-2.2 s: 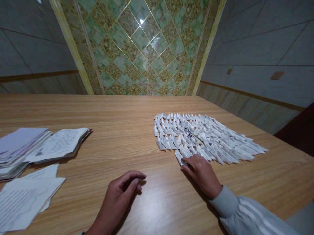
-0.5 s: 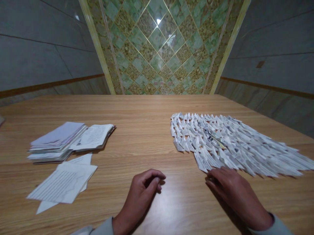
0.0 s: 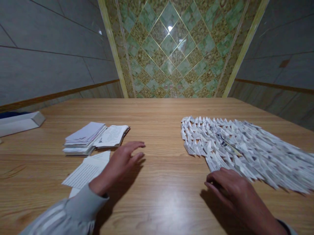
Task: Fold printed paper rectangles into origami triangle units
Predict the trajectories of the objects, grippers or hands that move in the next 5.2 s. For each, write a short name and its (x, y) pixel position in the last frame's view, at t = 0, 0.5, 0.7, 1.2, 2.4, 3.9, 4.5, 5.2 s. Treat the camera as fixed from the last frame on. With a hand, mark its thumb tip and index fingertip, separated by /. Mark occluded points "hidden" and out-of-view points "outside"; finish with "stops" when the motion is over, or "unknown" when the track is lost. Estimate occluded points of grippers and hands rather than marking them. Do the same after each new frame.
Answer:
printed white paper sheet: (111, 135) (115, 132) (111, 133) (149, 142) (181, 182) (183, 180) (181, 181) (184, 179)
left hand: (142, 152)/(145, 146) (115, 136)/(113, 138) (108, 135)/(107, 137) (142, 159)/(143, 160) (178, 204)/(182, 187) (175, 198)/(184, 199) (185, 227)/(188, 193) (188, 231)/(190, 192)
right hand: (206, 182)/(208, 187) (181, 190)/(181, 196) (182, 191)/(182, 197) (185, 183)/(179, 172) (198, 196)/(193, 198) (190, 176)/(191, 178) (190, 177)/(188, 176) (192, 216)/(185, 195)

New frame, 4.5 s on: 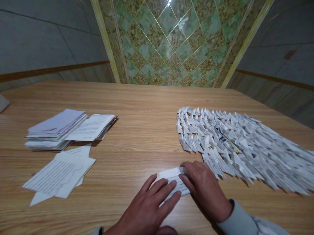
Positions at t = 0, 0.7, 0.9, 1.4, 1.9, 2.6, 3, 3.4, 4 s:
printed white paper sheet: (174, 182) (177, 180) (177, 181) (176, 182) (175, 180) (172, 181) (171, 176) (172, 179) (175, 188)
left hand: (174, 232)/(181, 195) outside/(183, 195) outside/(183, 197) (163, 220)/(167, 204) (168, 194)/(169, 199) (171, 191)/(165, 198) (161, 181)/(160, 187) (166, 189)/(167, 187) (169, 201)/(176, 200)
right hand: (183, 175)/(181, 174) (184, 220)/(177, 198) (189, 215)/(182, 196) (187, 197)/(188, 202) (177, 196)/(182, 196) (177, 188)/(177, 194) (190, 179)/(190, 184) (180, 193)/(177, 188) (183, 188)/(181, 194)

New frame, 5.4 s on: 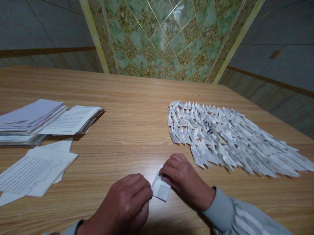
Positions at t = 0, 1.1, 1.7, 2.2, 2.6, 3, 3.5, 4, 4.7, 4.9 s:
left hand: (145, 192)/(151, 202) (151, 196)/(157, 202) (142, 204)/(159, 202) (158, 207)/(166, 195) (157, 211)/(166, 196) (158, 197)/(158, 200) (161, 198)/(160, 200) (163, 201)/(164, 201) (159, 206)/(164, 208) (159, 203)/(160, 205)
right hand: (159, 176)/(162, 178) (157, 174)/(157, 172) (158, 173)/(157, 171) (158, 174)/(156, 171) (157, 174)/(155, 171) (157, 174)/(155, 171) (157, 174)/(155, 171) (158, 174)/(155, 171) (159, 175)/(154, 169) (158, 172)/(155, 167)

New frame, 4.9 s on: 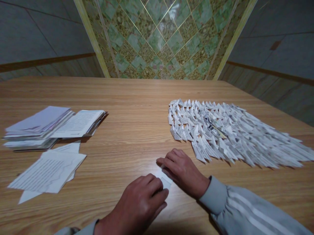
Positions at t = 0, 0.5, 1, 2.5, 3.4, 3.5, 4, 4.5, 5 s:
printed white paper sheet: (164, 179) (165, 175) (163, 181) (162, 195) (159, 184) (159, 182) (160, 178) (161, 175) (157, 165)
left hand: (164, 196)/(165, 198) (164, 188)/(165, 192) (160, 184)/(163, 188) (155, 181)/(160, 189) (152, 175)/(150, 188) (150, 172)/(148, 185) (151, 177)/(153, 186) (155, 173)/(158, 165) (152, 169)/(147, 170)
right hand: (162, 168)/(159, 164) (166, 190)/(167, 179) (163, 182)/(166, 185) (163, 186)/(169, 196) (166, 176)/(173, 186) (170, 170)/(178, 181) (167, 174)/(164, 174) (173, 168)/(164, 170) (159, 183)/(161, 171)

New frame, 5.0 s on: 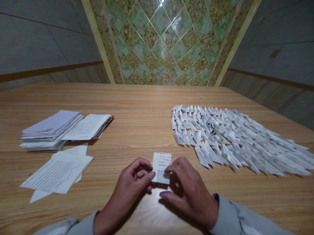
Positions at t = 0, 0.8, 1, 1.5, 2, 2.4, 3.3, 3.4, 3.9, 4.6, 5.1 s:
printed white paper sheet: (161, 168) (157, 169) (157, 169) (157, 172) (161, 176) (162, 171) (162, 169) stops
left hand: (157, 173)/(151, 173) (157, 178)/(157, 178) (154, 175)/(155, 180) (155, 177)/(158, 181) (157, 181)/(162, 177) (160, 183)/(160, 187) (157, 180)/(155, 182) (156, 179)/(154, 182) (156, 175)/(150, 177) (155, 174)/(148, 176) (156, 172)/(153, 175)
right hand: (163, 186)/(165, 174) (166, 176)/(166, 181) (165, 178)/(165, 184) (163, 180)/(161, 183) (170, 175)/(167, 180) (177, 169)/(176, 172) (173, 181)/(168, 184) (171, 181)/(167, 183) (163, 179)/(167, 181) (163, 180)/(164, 178) (162, 180)/(163, 180)

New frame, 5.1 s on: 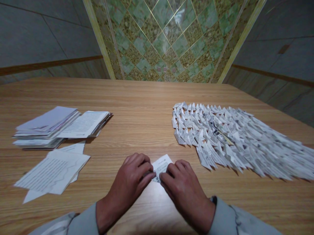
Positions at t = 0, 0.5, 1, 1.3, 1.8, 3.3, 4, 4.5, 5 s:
printed white paper sheet: (161, 167) (162, 165) (164, 167) (165, 165) (164, 175) stops
left hand: (155, 173)/(152, 176) (156, 177)/(157, 179) (156, 176)/(157, 176) (152, 171)/(154, 168) (161, 184)/(159, 186) (157, 191)/(170, 189) (157, 192)/(168, 186) stops
right hand: (161, 181)/(163, 182) (160, 183)/(163, 182) (165, 177)/(168, 183) (169, 172)/(171, 179) (168, 181)/(167, 184) (169, 178)/(172, 177) (166, 179)/(172, 178) stops

